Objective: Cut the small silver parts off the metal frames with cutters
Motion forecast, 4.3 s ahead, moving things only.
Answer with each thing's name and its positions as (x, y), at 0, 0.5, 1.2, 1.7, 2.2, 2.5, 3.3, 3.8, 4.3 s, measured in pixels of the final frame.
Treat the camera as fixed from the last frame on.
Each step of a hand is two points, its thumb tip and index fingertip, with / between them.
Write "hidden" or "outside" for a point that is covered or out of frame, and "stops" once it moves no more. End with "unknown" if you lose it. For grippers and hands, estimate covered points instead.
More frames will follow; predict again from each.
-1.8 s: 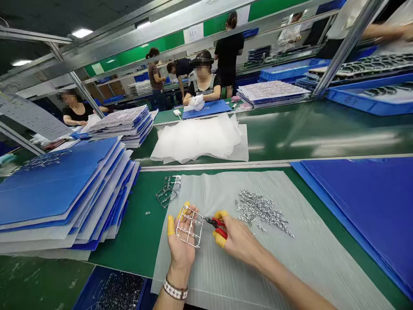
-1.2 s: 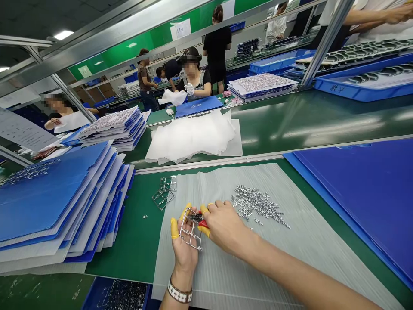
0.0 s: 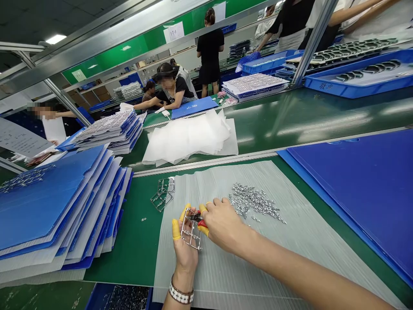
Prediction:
red-handled cutters: (200, 220) (199, 221) (197, 233) (198, 233) (196, 232) (207, 235) (200, 234) (205, 223) (204, 222)
left hand: (175, 217)/(188, 207) (175, 217)/(189, 207) (168, 217)/(186, 207) (170, 217)/(187, 207) (170, 217)/(186, 206) (166, 215)/(182, 204) (166, 216)/(182, 205) (164, 216)/(182, 204) (168, 216)/(185, 204)
right hand: (201, 224)/(206, 216) (201, 223)/(207, 218) (199, 238)/(203, 226) (201, 237)/(204, 226) (204, 234)/(205, 227) (209, 235)/(214, 230) (212, 236)/(210, 232) (208, 222)/(212, 218) (209, 223)/(211, 218)

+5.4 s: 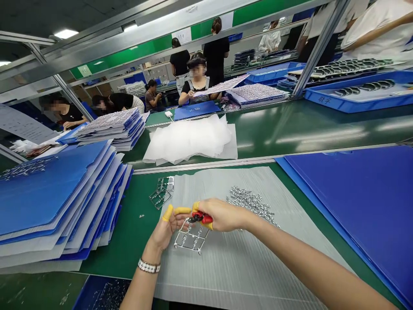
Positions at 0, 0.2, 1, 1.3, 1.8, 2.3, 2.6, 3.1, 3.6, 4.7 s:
red-handled cutters: (203, 218) (195, 215) (192, 226) (192, 226) (194, 225) (199, 215) (198, 215) (201, 216) (197, 230) (201, 221)
silver grid frame: (192, 235) (197, 235) (185, 223) (185, 223) (186, 222) (188, 225) (188, 225) (186, 222) stops
left hand: (173, 205)/(188, 209) (184, 207)/(200, 213) (171, 210)/(184, 202) (172, 210)/(184, 203) (173, 210)/(185, 203) (172, 210)/(189, 203) (173, 210)/(189, 203) (169, 209)/(186, 203) stops
right hand: (209, 222)/(204, 221) (200, 218)/(199, 214) (193, 228)/(198, 222) (192, 228)/(197, 221) (197, 228)/(202, 224) (197, 218)/(204, 213) (198, 218)/(204, 214) (201, 220)/(207, 215) (199, 233)/(204, 227) (202, 223)/(208, 218)

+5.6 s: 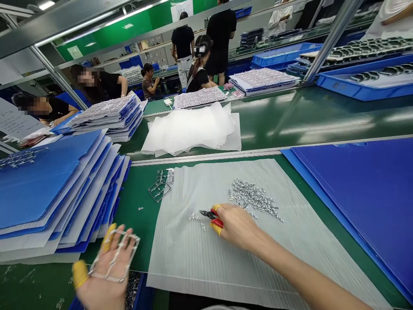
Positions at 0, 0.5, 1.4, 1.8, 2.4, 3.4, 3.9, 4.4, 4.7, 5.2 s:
red-handled cutters: (214, 218) (203, 222) (214, 211) (227, 206) (215, 229) (219, 207) (219, 208) (229, 207) (235, 206) (239, 208)
small silver part: hidden hidden hidden (192, 215) (192, 219) (202, 208) (203, 207) (212, 203) (220, 201) (226, 199)
right hand: (216, 220)/(219, 220) (204, 226)/(205, 223) (208, 219)/(205, 211) (219, 213)/(219, 207) (223, 230)/(215, 226) (204, 206)/(207, 203) (206, 205)/(209, 202) (216, 202)/(219, 200) (223, 202)/(225, 198) (228, 203)/(229, 197)

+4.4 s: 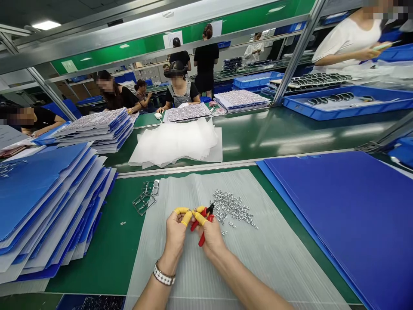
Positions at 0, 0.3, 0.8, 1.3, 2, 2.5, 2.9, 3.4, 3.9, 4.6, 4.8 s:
red-handled cutters: (207, 217) (213, 216) (217, 217) (214, 218) (183, 235) (179, 241) (178, 243) (178, 244) (192, 224) (197, 221) (198, 222)
small silver part: (192, 214) (199, 211) (204, 209) (204, 208) (171, 232) hidden hidden hidden hidden hidden hidden
left hand: (191, 212)/(189, 211) (199, 209)/(195, 207) (204, 208)/(201, 205) (204, 208)/(201, 206) (171, 234)/(175, 231) (164, 232)/(170, 233) (161, 220)/(161, 217) (159, 223)/(160, 218) (171, 221)/(172, 218) (182, 220)/(184, 216) (183, 220)/(185, 216)
right hand: (195, 213)/(199, 210) (202, 212)/(205, 208) (206, 213)/(208, 207) (205, 214)/(206, 209) (188, 236)/(184, 236) (185, 238)/(179, 239) (184, 237)/(181, 240) (182, 240)/(180, 237) (184, 224)/(185, 225) (185, 219)/(190, 217) (185, 219)/(190, 216)

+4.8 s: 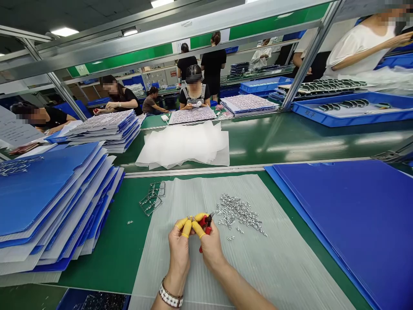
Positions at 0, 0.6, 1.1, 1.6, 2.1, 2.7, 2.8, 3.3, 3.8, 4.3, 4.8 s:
red-handled cutters: (206, 225) (218, 224) (207, 228) (204, 231) (203, 233) (206, 236) (209, 236) (208, 234) (208, 237) (210, 239) (205, 254)
small silver part: (191, 218) (202, 215) (195, 221) (189, 230) (189, 231) (193, 235) (195, 235) (196, 233) (197, 238) (197, 240) hidden
left hand: (191, 222)/(192, 218) (203, 219)/(204, 218) (195, 223)/(194, 220) (189, 230)/(189, 227) (189, 232)/(190, 228) (191, 235)/(193, 233) (192, 236)/(195, 233) (197, 236)/(200, 233) (195, 239)/(200, 237) (195, 242)/(200, 243) (194, 236)/(193, 241)
right hand: (193, 221)/(198, 219) (204, 219)/(208, 216) (199, 228)/(199, 225) (207, 233)/(206, 230) (209, 235)/(205, 231) (213, 238)/(212, 241) (213, 238)/(213, 240) (216, 236)/(211, 232) (217, 236)/(213, 235) (221, 241)/(216, 241) (212, 253)/(208, 251)

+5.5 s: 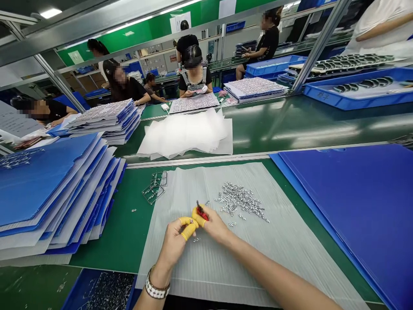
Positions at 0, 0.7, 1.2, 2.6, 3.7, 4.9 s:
red-handled cutters: (202, 213) (208, 220) (207, 222) (197, 244) (239, 208) (226, 210)
small silver part: hidden hidden hidden hidden (225, 209) (214, 214)
left hand: (195, 224)/(197, 228) (192, 223)/(196, 225) (192, 224)/(196, 226) (185, 223)/(187, 226) (217, 214)/(218, 219) (214, 218)/(214, 227)
right hand: (192, 214)/(196, 217) (213, 222)/(213, 223) (213, 223)/(211, 222) (205, 240)/(202, 241) (231, 210)/(234, 213) (218, 215)/(218, 215)

